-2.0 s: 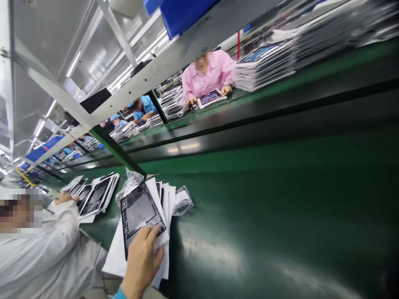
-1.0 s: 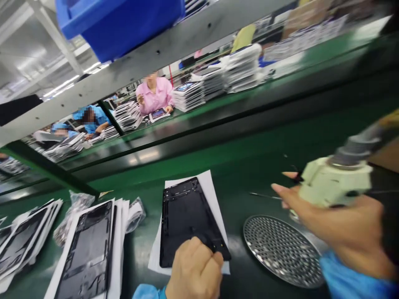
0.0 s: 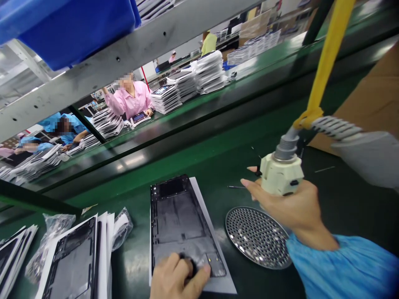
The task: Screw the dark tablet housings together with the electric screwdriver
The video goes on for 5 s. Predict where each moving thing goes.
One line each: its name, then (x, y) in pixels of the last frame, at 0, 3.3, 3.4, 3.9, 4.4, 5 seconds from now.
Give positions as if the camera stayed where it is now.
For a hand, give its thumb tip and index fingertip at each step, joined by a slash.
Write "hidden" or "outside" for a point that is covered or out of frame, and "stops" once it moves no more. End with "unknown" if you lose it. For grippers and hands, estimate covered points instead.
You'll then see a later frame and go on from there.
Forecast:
dark tablet housing on white sheet: (181, 226) (176, 192) stops
cream electric screwdriver: (281, 173) (356, 151) (363, 142) (361, 147) (372, 148) (361, 148)
right hand: (245, 180)/(256, 186) (334, 155)/(330, 151) (347, 155)/(338, 146) (354, 153)/(349, 137) (360, 153)/(355, 138) (353, 153)/(343, 143)

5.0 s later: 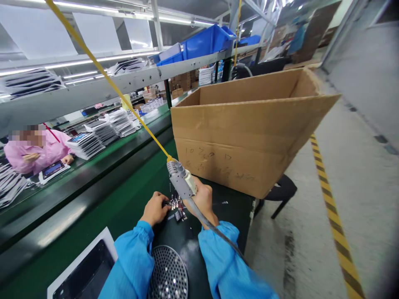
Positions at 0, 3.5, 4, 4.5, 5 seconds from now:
cream electric screwdriver: (186, 182) (165, 213) (157, 224) (160, 222) (161, 220)
small circuit board with flex cable: (170, 204) outside outside outside outside
left hand: (167, 206)/(169, 202) outside outside outside outside
right hand: (184, 187)/(182, 179) (146, 225)/(153, 232) (135, 238)/(143, 243) (137, 239)/(144, 231) (139, 236)/(146, 238)

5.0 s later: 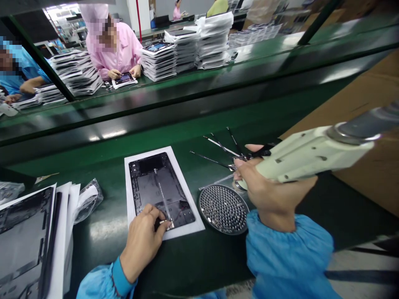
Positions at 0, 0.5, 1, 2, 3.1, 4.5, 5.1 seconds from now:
cream electric screwdriver: (305, 154) (300, 158) (185, 177) (241, 164) (267, 182) (302, 149) (292, 149)
round perforated metal screw tray: (223, 209) (223, 209) (223, 209) (223, 209) (223, 209) (249, 229) (235, 202)
small circuit board with flex cable: (168, 222) (166, 217) (166, 204) stops
left hand: (165, 221)/(163, 222) (158, 224)/(166, 222) (158, 210)/(167, 205) (161, 214)/(168, 212) (158, 213)/(160, 203) (246, 259)/(268, 213) (239, 214)/(236, 182)
right hand: (235, 159)/(245, 164) (222, 164)/(233, 156) (159, 184)/(160, 174) (192, 174)/(196, 166) (224, 186)/(224, 173) (271, 154)/(263, 152) (267, 155)/(261, 155)

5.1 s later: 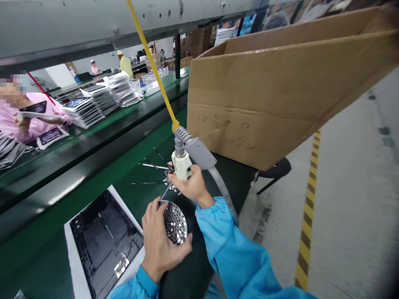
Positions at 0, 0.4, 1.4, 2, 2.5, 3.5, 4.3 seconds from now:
cream electric screwdriver: (181, 164) (180, 165) (184, 167) (171, 183) (170, 186) (119, 235) (153, 196)
round perforated metal screw tray: (171, 224) (174, 225) (177, 237) stops
left hand: (184, 229)/(168, 203) (186, 233)/(173, 209) (165, 246)/(166, 236) (121, 272)/(123, 268) (122, 274)/(109, 252) (124, 287)/(128, 267) (123, 289)/(126, 267)
right hand: (171, 175)/(171, 174) (167, 177)/(168, 173) (165, 182)/(169, 175) (150, 200)/(151, 188) (150, 201)/(152, 191) (97, 260)/(99, 245) (130, 218)/(128, 202)

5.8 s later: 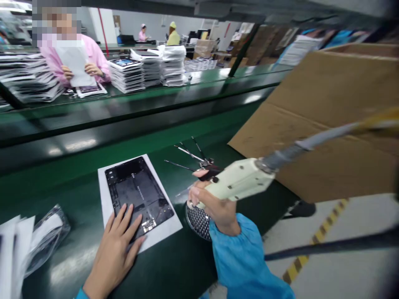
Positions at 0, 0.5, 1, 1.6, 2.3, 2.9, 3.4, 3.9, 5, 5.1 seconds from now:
cream electric screwdriver: (238, 180) (162, 204) (166, 202) (171, 200) (188, 203) (177, 203) (172, 200) (172, 201) (175, 199) (182, 194)
left hand: (140, 238)/(140, 215) (144, 240)/(140, 214) (144, 239)/(142, 216) (142, 239)/(144, 220) (36, 263)/(45, 253) (56, 243)/(57, 250) (57, 243)/(58, 246) (54, 248)/(55, 242) (153, 250)/(162, 242) (159, 250)/(163, 239)
right hand: (188, 188)/(191, 176) (132, 218)/(133, 206) unknown

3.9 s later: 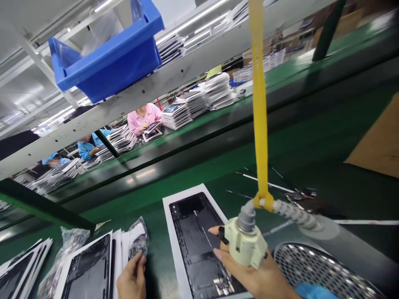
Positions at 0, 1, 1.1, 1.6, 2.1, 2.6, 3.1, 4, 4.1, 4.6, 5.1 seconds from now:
dark tablet housing on white sheet: (201, 243) (201, 243) (201, 243) (201, 243) (200, 225) (209, 252) (211, 251) (219, 262) stops
cream electric screwdriver: (244, 241) (248, 240) (256, 235) (320, 201) (324, 215) (302, 214) (294, 213) (299, 218) (301, 217) (302, 220) (305, 221)
left hand: (142, 258)/(140, 254) outside outside (222, 294)/(240, 276) (212, 273)/(217, 255) outside/(245, 297) (221, 280)/(230, 267) (175, 213)/(171, 216) (176, 213)/(171, 215) (174, 214)/(171, 218) (171, 216)/(171, 219)
right hand: (216, 245)/(213, 230) (213, 247)/(211, 229) (217, 239)/(216, 223) (270, 212)/(267, 196) (274, 223)/(272, 212) (266, 223)/(259, 209) (264, 223)/(258, 211) (256, 221)/(263, 226) (257, 220)/(265, 227) (256, 221)/(260, 212) (256, 223)/(263, 217)

